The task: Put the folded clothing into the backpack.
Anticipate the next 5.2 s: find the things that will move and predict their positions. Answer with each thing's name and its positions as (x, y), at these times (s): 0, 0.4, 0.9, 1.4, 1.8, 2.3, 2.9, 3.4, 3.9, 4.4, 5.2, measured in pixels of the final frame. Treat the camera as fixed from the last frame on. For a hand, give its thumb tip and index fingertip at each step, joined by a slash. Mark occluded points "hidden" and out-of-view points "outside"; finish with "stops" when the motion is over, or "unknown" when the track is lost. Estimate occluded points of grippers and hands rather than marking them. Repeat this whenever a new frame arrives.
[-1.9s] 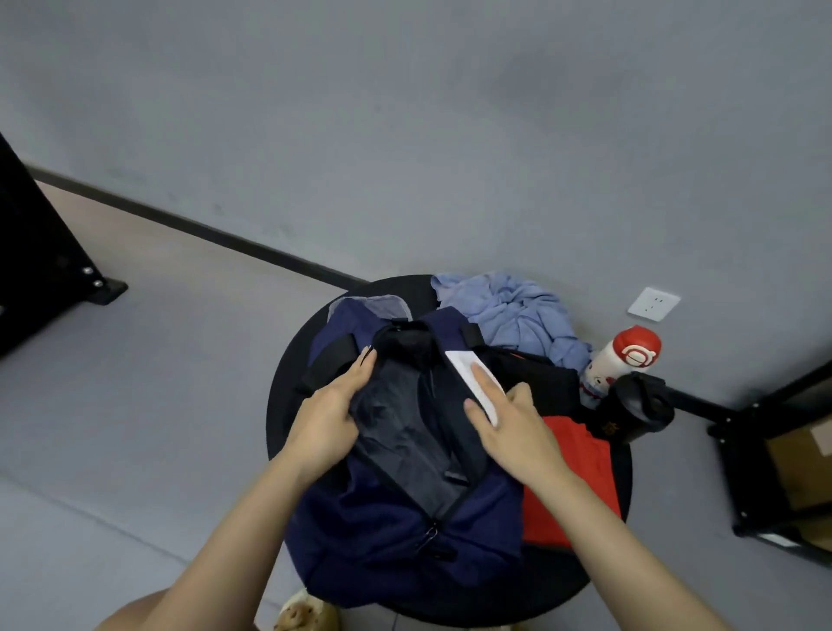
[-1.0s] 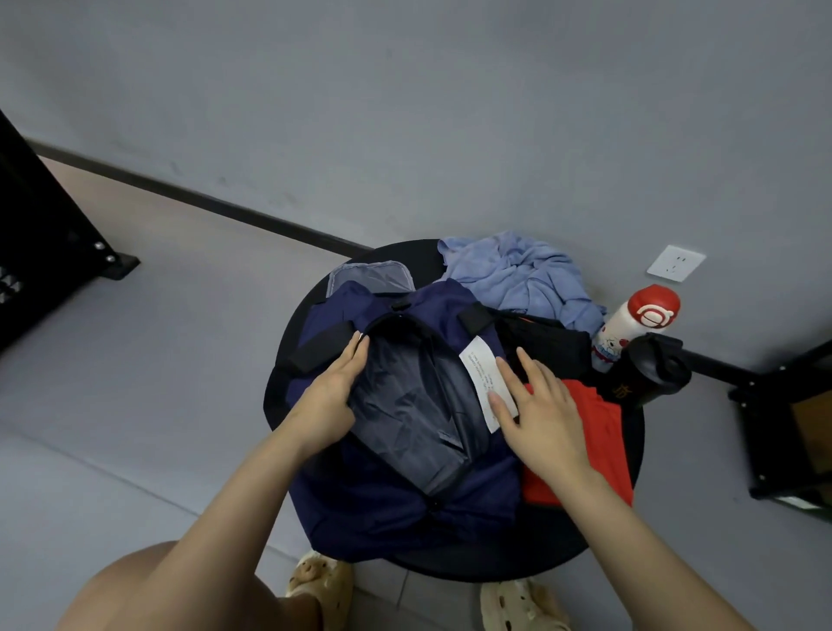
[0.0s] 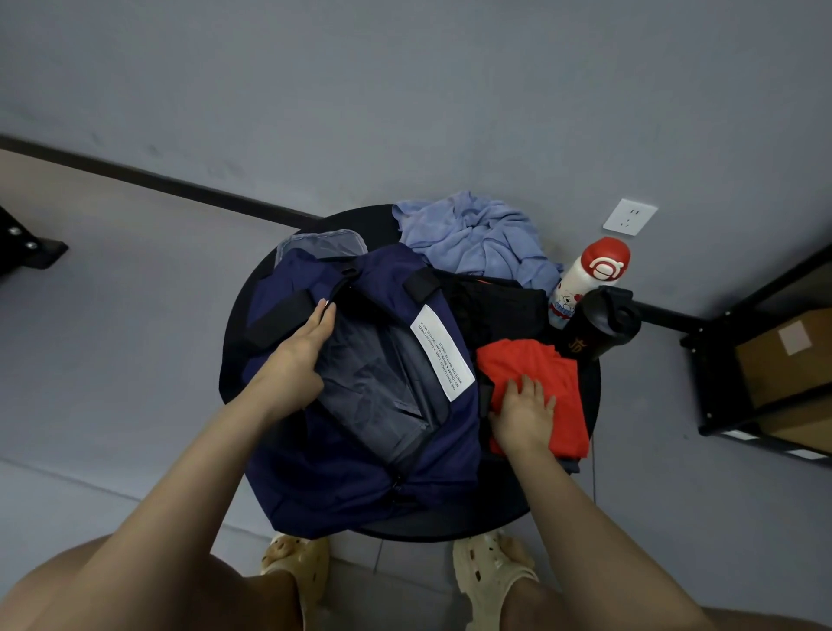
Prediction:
navy blue backpack: (361, 388) (360, 388) (362, 388) (363, 388) (364, 388) (363, 388) (358, 390) (352, 391) (342, 413) (335, 383) (337, 389)
folded red garment: (533, 394) (543, 392) (549, 409) (539, 415) (532, 412) (522, 413) (518, 419) (499, 343) (335, 341) (331, 417) (361, 419)
left hand: (304, 372)/(331, 298) (304, 372)/(333, 297) (305, 375)/(337, 303) (306, 376)/(340, 303) (308, 375)/(341, 304) (306, 375)/(339, 304) (294, 379)/(325, 301) (293, 382)/(320, 301) (285, 384)/(310, 331) (278, 386)/(293, 305) (287, 397)/(308, 314)
right hand: (488, 411)/(513, 377) (523, 403)/(527, 390) (522, 428)/(537, 398) (519, 453)/(524, 427) (525, 412)/(570, 382) (507, 416)/(539, 390) (499, 424)/(528, 390) (495, 356)/(535, 310) (351, 361)/(380, 320) (360, 440)/(342, 388) (366, 469)/(340, 460)

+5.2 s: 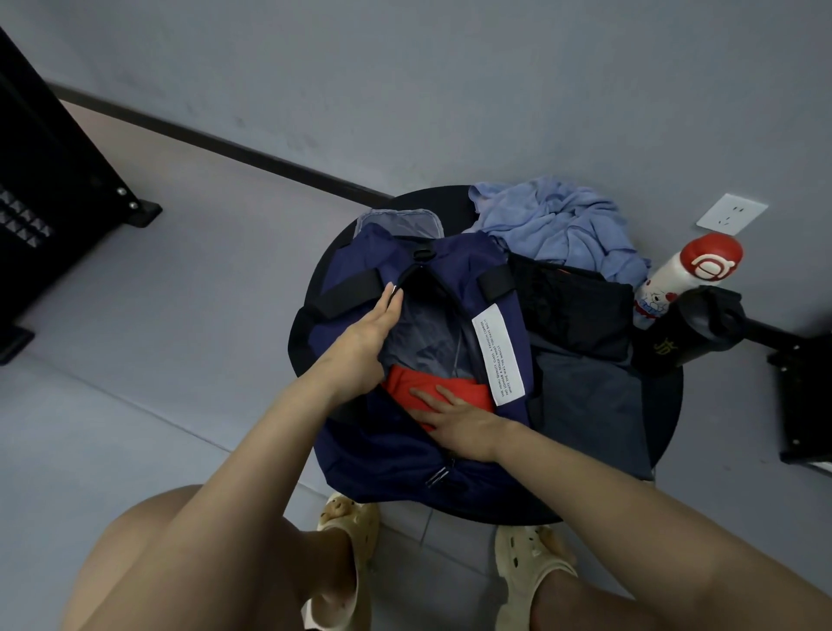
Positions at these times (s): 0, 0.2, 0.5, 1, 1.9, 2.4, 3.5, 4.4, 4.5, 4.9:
folded red garment: (435, 394) (432, 395) (422, 399) (426, 403) (449, 418) stops
folded dark gray garment: (590, 410) (590, 410) (590, 410) (590, 410) (590, 410) (606, 414) (592, 426) (588, 427) (588, 432) (588, 415)
left hand: (374, 364)/(399, 286) (368, 368)/(403, 291) (356, 376)/(404, 305) (365, 378)/(412, 307) (382, 362)/(422, 298) (381, 364)/(422, 299) (385, 361)/(429, 299) (387, 361)/(430, 301) (387, 361)/(430, 301) (381, 367)/(420, 298)
right hand: (434, 443)/(408, 432) (435, 447)/(404, 428) (420, 427)/(403, 384) (425, 442)/(404, 397) (553, 358)/(555, 335) (546, 424)/(565, 383) (563, 417)/(619, 399) (561, 415)/(604, 420) (559, 420)/(596, 411) (575, 403)/(600, 381)

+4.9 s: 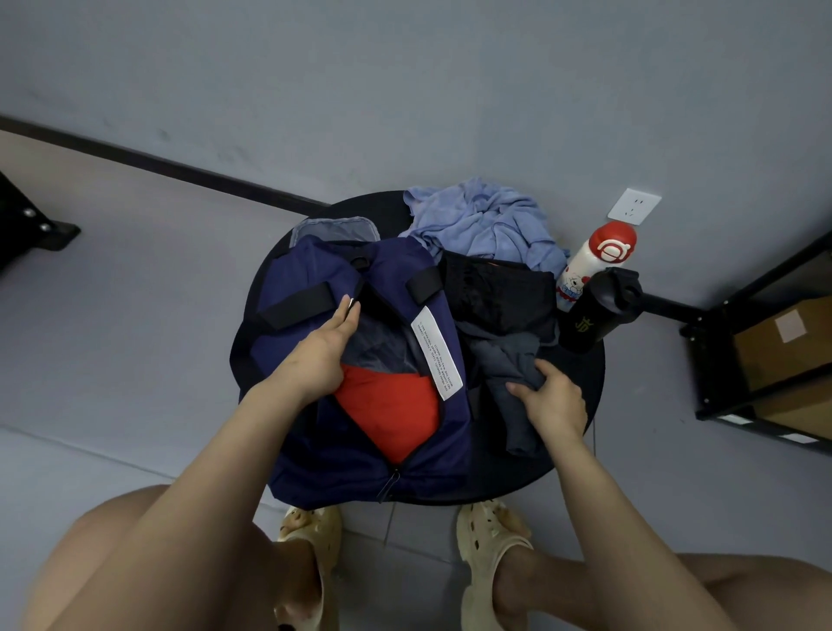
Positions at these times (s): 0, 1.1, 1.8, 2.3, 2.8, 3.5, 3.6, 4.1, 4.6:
navy blue backpack: (367, 364) (348, 365) (353, 368) (352, 371) (353, 372) (352, 370) (351, 370) (350, 370) (364, 372)
folded dark gray garment: (507, 384) (352, 396) (371, 394) (373, 389) (371, 405) (377, 407) (376, 406) (396, 413) (396, 413)
left hand: (321, 365)/(356, 296) (291, 375)/(318, 299) (306, 374)/(330, 299) (291, 386)/(338, 313) (298, 387)/(344, 315) (308, 393)/(347, 321) (309, 394)/(347, 323) (308, 386)/(346, 314) (338, 354)/(363, 289)
right hand: (508, 382)/(529, 359) (361, 409)/(345, 369) (366, 435)/(345, 393) (382, 441)/(348, 408) (366, 450)/(351, 392) (367, 464)/(328, 426) (365, 465)/(326, 425) (365, 405)/(368, 367) (460, 315)/(469, 291)

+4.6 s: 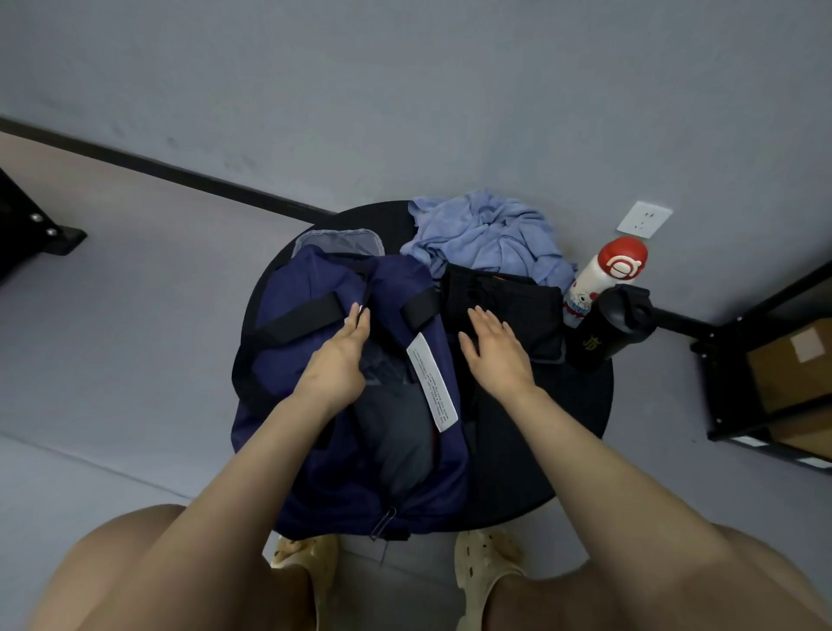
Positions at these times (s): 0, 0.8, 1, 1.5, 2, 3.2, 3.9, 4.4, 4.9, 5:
folded black garment with red tag: (512, 312) (501, 313) (507, 330) (525, 371) (539, 384) (540, 378) (547, 373) (503, 344) (386, 415) (385, 417)
left hand: (336, 372)/(363, 304) (359, 362)/(377, 300) (360, 361)/(377, 300) (349, 367)/(377, 303) (362, 368)/(388, 306) (359, 368)/(391, 309) (346, 368)/(375, 303) (310, 390)/(338, 305) (304, 402)/(328, 314) (302, 402)/(329, 316)
right hand: (463, 332)/(472, 306) (502, 336)/(479, 298) (500, 347)/(484, 308) (528, 401)/(500, 361) (478, 410)/(497, 353) (533, 377)/(595, 379) (546, 377)/(590, 377) (510, 349)/(555, 343) (391, 417)/(437, 398) (398, 419)/(440, 402)

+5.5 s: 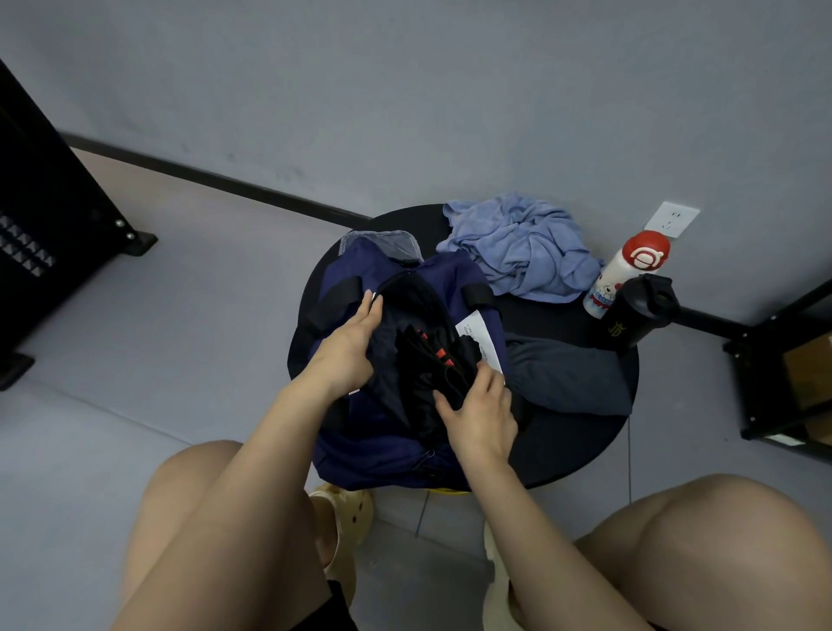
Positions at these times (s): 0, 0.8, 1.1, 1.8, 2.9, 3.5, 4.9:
folded black garment with red tag: (433, 375) (435, 386) (428, 386) (429, 395) (441, 395) stops
folded dark gray garment: (568, 376) (568, 376) (568, 376) (568, 376) (568, 376) (571, 366) (601, 391)
left hand: (348, 363)/(377, 291) (344, 367)/(375, 298) (340, 370)/(374, 300) (350, 375)/(383, 306) (370, 366)/(398, 306) (390, 351)/(412, 296) (394, 349)/(419, 298)
right hand: (437, 392)/(480, 365) (394, 389)/(397, 363) (385, 413)/(367, 387) (382, 426)/(376, 384) (518, 354)/(519, 335) (515, 405)/(518, 356) (575, 402)/(588, 388)

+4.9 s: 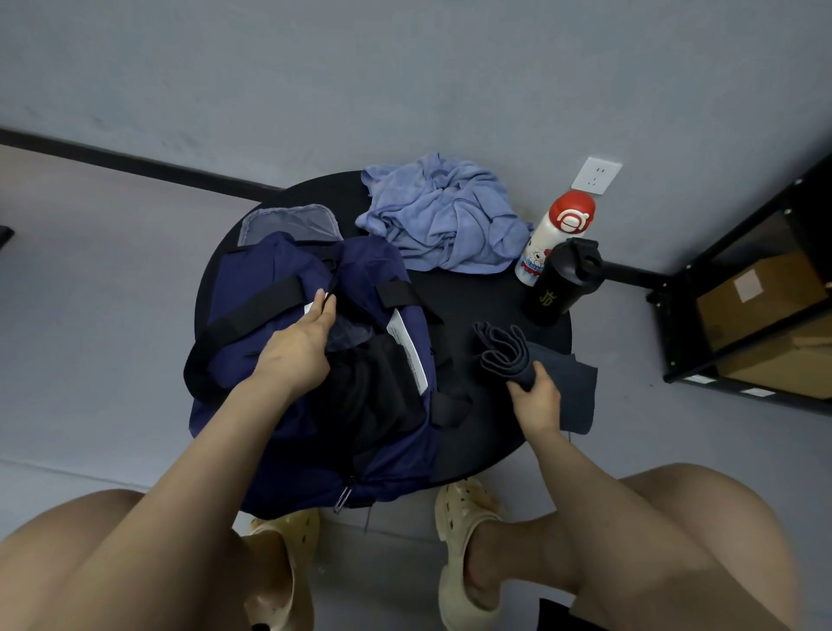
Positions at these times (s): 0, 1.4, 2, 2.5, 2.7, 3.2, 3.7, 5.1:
navy blue backpack: (322, 372) (321, 372) (322, 372) (322, 373) (321, 373) (317, 374) (316, 381) (295, 383)
folded dark gray garment: (533, 372) (482, 369) (497, 389) (488, 386) (491, 386) (493, 382) (474, 327) (359, 389)
left hand: (302, 352)/(328, 289) (307, 352)/(333, 291) (303, 355)/(333, 293) (304, 356)/(332, 293) (302, 356)/(328, 291) (271, 370)/(295, 286) (250, 382)/(277, 291) (237, 396)/(253, 302)
right hand: (510, 381)/(522, 363) (457, 360)/(464, 359) (489, 384)/(519, 380) (493, 392)/(518, 383) (487, 395)/(542, 377) (492, 384)/(521, 374) (480, 332)/(512, 314) (299, 408)/(279, 376)

